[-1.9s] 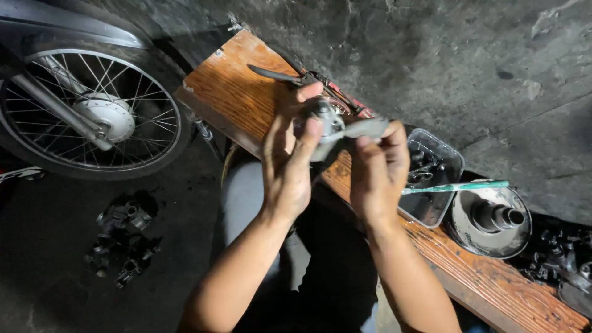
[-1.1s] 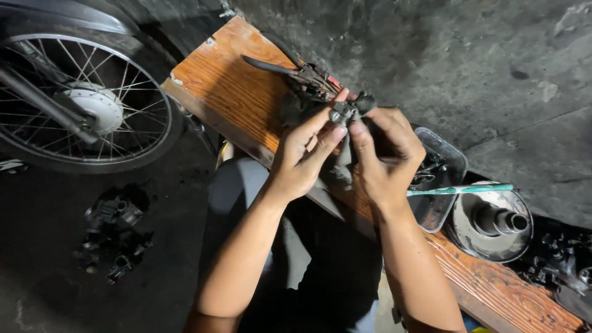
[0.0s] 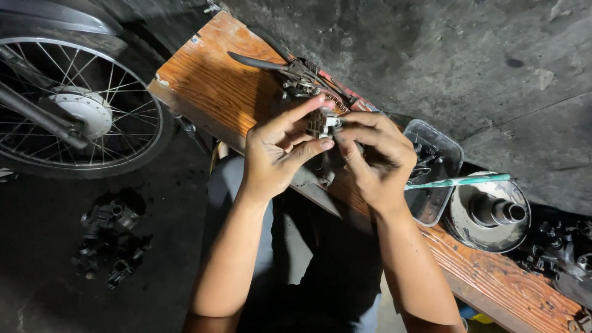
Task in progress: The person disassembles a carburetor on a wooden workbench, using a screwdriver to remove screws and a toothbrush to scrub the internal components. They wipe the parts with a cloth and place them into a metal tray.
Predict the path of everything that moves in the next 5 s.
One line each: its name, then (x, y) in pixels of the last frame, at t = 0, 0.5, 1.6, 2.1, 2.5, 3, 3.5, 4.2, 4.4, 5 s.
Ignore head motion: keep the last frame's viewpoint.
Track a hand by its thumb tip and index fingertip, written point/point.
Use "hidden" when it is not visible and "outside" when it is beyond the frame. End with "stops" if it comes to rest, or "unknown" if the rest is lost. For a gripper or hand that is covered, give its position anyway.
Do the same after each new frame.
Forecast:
small silver flanged carburetor part: (324, 125) (329, 131) (330, 135) (333, 133) (333, 129) (334, 129) (329, 125) (332, 134) (338, 137) (338, 138)
grey cloth: (331, 159) (334, 153) (340, 150) (341, 153) (328, 164) (334, 161) (334, 152) (337, 154) (345, 149) (341, 153)
left hand: (332, 144)/(320, 97) (333, 148)/(327, 122) (344, 147)/(334, 125) (342, 148)/(332, 116) (346, 148)/(339, 110) (347, 150)/(337, 113) (337, 139)/(331, 117) (337, 133)/(334, 130) (346, 141)/(335, 130) (341, 140)/(340, 132)
right hand: (340, 134)/(341, 135) (330, 137)/(346, 119) (359, 116)/(364, 112) (358, 120)/(365, 117) (335, 151)/(347, 137) (339, 134)/(351, 131) (332, 142)/(340, 135) (341, 139)/(351, 138) (366, 123)/(372, 121) (360, 123)/(364, 120)

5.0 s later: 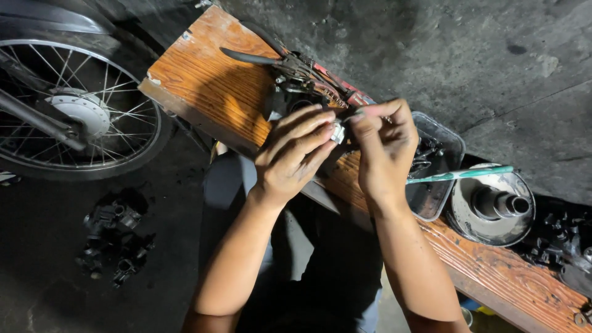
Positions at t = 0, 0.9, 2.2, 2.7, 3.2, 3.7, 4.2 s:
small silver flanged carburetor part: (336, 132) (331, 129) (335, 132) (332, 138) (329, 129) (326, 130) (322, 125)
grey cloth: (340, 148) (338, 149) (338, 154) (336, 154) (333, 156) (330, 162) (326, 161)
left hand: (339, 135)/(337, 127) (337, 132)/(335, 106) (339, 152)/(338, 113) (343, 161)/(338, 122) (339, 154)/(327, 116) (337, 154)/(326, 120) (334, 147)/(325, 118)
right hand: (359, 117)/(363, 113) (339, 129)/(353, 129) (338, 131)/(351, 121) (338, 135)/(348, 114) (345, 131)/(352, 118) (338, 130)/(337, 123) (334, 136)/(335, 132)

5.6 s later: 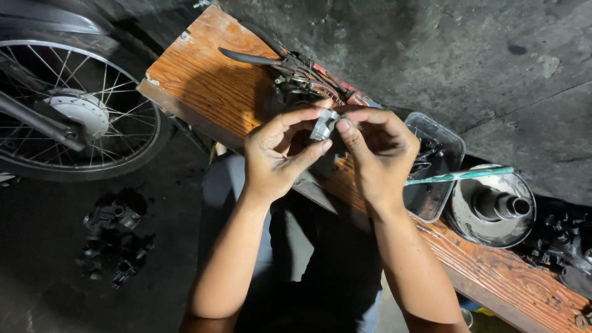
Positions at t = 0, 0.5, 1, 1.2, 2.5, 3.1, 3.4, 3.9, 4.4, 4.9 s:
small silver flanged carburetor part: (324, 125) (311, 128) (320, 132) (318, 135) (315, 129) (315, 129) (311, 131) (311, 128) (312, 129) (307, 125)
grey cloth: (328, 157) (318, 161) (329, 153) (321, 162) (318, 162) (320, 162) (318, 162) (317, 159) (319, 157) (312, 164)
left hand: (336, 149)/(324, 115) (324, 140)/(325, 120) (337, 143)/(324, 118) (328, 143)/(320, 126) (318, 128)/(319, 121) (320, 126)/(317, 119) (321, 127)/(315, 120) (314, 123)/(315, 120) (310, 123)/(318, 122) (309, 120)/(308, 118)
right hand: (338, 125)/(349, 118) (325, 138)/(332, 137) (349, 122)/(358, 121) (329, 132)/(329, 128) (328, 134)/(321, 127) (326, 131)/(327, 124) (323, 135)/(316, 129) (327, 132)/(320, 125) (333, 129)/(331, 123) (326, 144)/(322, 144)

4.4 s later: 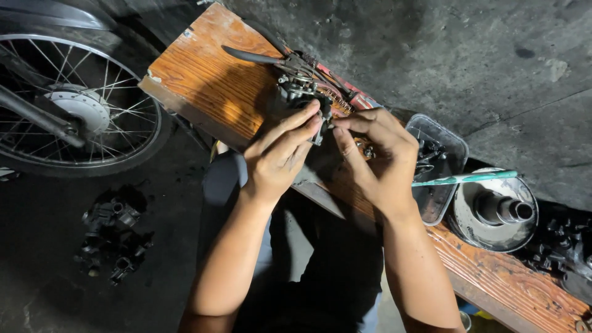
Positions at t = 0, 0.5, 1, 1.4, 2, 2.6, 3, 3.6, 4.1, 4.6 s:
left hand: (316, 123)/(324, 123) (315, 121)/(315, 119) (334, 143)/(325, 127) (331, 145)/(318, 121) (334, 146)/(322, 122) (324, 137)/(310, 112) (334, 141)/(321, 130) (332, 137)/(317, 108) (336, 148)/(325, 116) (331, 142)/(318, 112)
right hand: (339, 130)/(336, 125) (332, 145)/(327, 145) (338, 129)/(343, 124) (339, 137)/(338, 134) (343, 130)/(349, 126) (345, 133)/(345, 132) (341, 131)/(343, 124) (359, 121)/(358, 117) (347, 123)/(350, 120) (341, 130)/(344, 128)

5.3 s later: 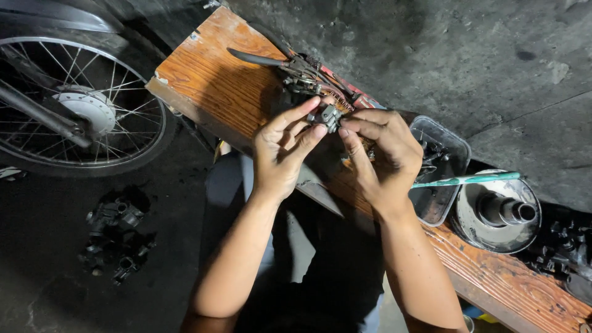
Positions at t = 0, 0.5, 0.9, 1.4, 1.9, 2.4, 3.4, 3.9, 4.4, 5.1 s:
small silver flanged carburetor part: (327, 117) (326, 116) (323, 114) (320, 122) (320, 117) (321, 124) (322, 125) (321, 128) (325, 135) (405, 109)
grey cloth: (326, 153) (328, 156) (323, 155) (321, 157) (320, 156) (325, 161) (322, 161) (320, 163) (306, 157) (339, 134)
left hand: (328, 131)/(320, 100) (328, 132)/(315, 110) (322, 129)/(309, 106) (318, 136)/(309, 109) (327, 138)/(316, 101) (328, 151)/(311, 103) (331, 149)/(325, 114) (325, 152)/(319, 112) (336, 157)/(322, 115) (328, 151)/(329, 140)
right hand: (342, 128)/(346, 124) (343, 131)/(343, 130) (332, 138)/(336, 138) (337, 128)/(341, 124) (335, 132)/(339, 128) (337, 135)/(343, 126) (334, 148)/(359, 149) (333, 147)/(355, 149) (348, 135)/(336, 125) (424, 115)/(399, 95)

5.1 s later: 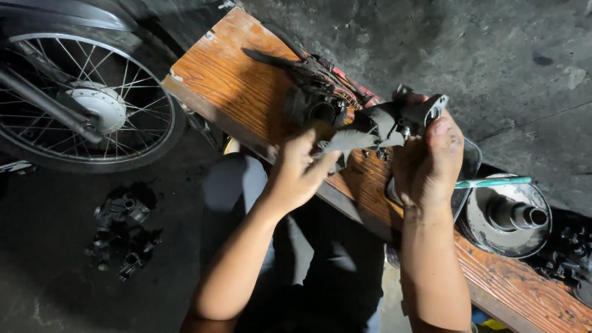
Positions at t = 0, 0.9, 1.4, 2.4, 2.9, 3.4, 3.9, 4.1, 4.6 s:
small silver flanged carburetor part: (423, 112) (396, 104) (372, 112) (381, 110) (347, 128) (341, 124) (342, 123) (338, 126) (343, 125)
grey cloth: (361, 134) (248, 79) (239, 92) stops
carburetor body: (315, 105) (315, 105) (315, 105) (314, 104) (326, 101) (329, 104) (333, 104) stops
left hand: (344, 152)/(344, 140) (244, 86)/(227, 49) (325, 133)/(314, 62) (337, 113)/(312, 80) (325, 92)/(313, 78) (326, 101)/(316, 88) (325, 103)/(321, 87) (327, 104)/(325, 87) (325, 107)/(326, 91)
right hand: (444, 117)/(416, 98) (409, 107)/(399, 89) (388, 107)/(373, 97) (370, 118)/(382, 98) (336, 148)/(352, 110) (324, 135)/(353, 115) (321, 139)/(355, 121) (321, 141)/(351, 122) (325, 143)/(358, 124)

